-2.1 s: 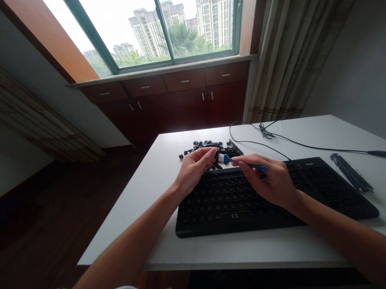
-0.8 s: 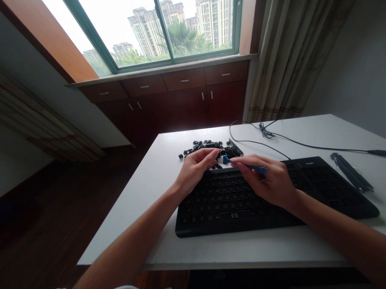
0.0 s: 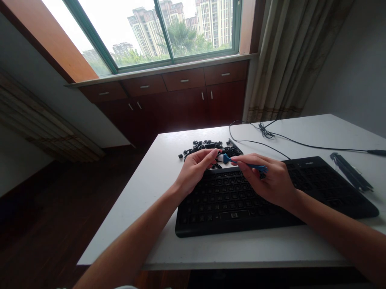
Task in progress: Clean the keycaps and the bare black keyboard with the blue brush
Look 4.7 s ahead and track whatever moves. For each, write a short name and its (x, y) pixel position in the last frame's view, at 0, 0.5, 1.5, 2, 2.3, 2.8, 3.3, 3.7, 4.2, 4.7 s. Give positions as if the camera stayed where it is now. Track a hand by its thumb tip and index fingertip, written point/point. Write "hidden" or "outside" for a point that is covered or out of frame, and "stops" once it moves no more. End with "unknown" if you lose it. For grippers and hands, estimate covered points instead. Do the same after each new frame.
black keycap: (218, 155) (217, 154) (218, 154) (219, 155) (219, 155) (218, 155) (218, 154) (218, 155) (206, 148) (202, 153)
left hand: (217, 151)/(222, 152) (216, 149)/(222, 153) (216, 150)/(221, 152) (219, 152)/(222, 152) (219, 152)/(222, 152) (218, 151)/(222, 152) (218, 150)/(223, 153) (219, 151)/(222, 152) (206, 143)/(208, 144) (202, 150)/(200, 148)
right hand: (241, 166)/(232, 161) (241, 166)/(233, 160) (242, 166)/(235, 160) (241, 167)/(233, 161) (240, 168)/(232, 161) (240, 169)/(232, 162) (240, 169)/(232, 162) (240, 168)/(232, 161) (237, 172)/(230, 168) (239, 166)/(241, 176)

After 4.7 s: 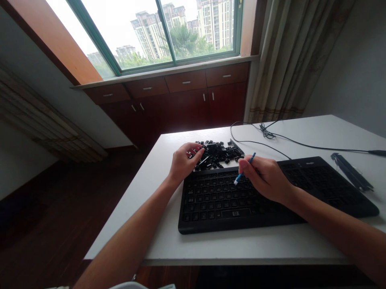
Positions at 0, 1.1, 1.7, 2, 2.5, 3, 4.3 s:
small blue brush with white bristles: (245, 169) (246, 181) (250, 155) (251, 153) (257, 172) (263, 162) (256, 161)
right hand: (240, 165)/(242, 175) (240, 171)/(242, 186) (244, 158)/(238, 155) (249, 154)/(240, 154) (252, 161)/(246, 168) (255, 154)/(241, 148) (247, 161)/(231, 151)

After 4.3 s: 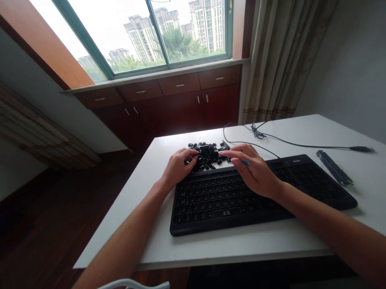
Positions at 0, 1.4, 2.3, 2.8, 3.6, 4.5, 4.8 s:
small blue brush with white bristles: (242, 161) (239, 166) (233, 156) (228, 168) (235, 167) (237, 163) (238, 163)
right hand: (234, 161)/(220, 153) (232, 156)/(221, 154) (228, 156)/(225, 154) (225, 163)/(220, 162) (234, 156)/(222, 159) (235, 153)/(224, 155) (233, 156)/(223, 152)

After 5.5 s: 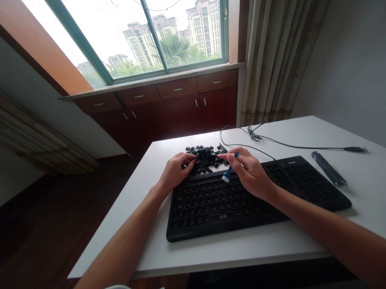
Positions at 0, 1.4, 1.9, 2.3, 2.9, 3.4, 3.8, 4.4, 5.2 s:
right hand: (229, 157)/(217, 156) (233, 153)/(221, 154) (232, 154)/(219, 156) (230, 155)/(219, 157) (232, 154)/(219, 159) (227, 159)/(217, 166) (225, 160)/(218, 175) (227, 160)/(220, 175) (224, 161)/(219, 171)

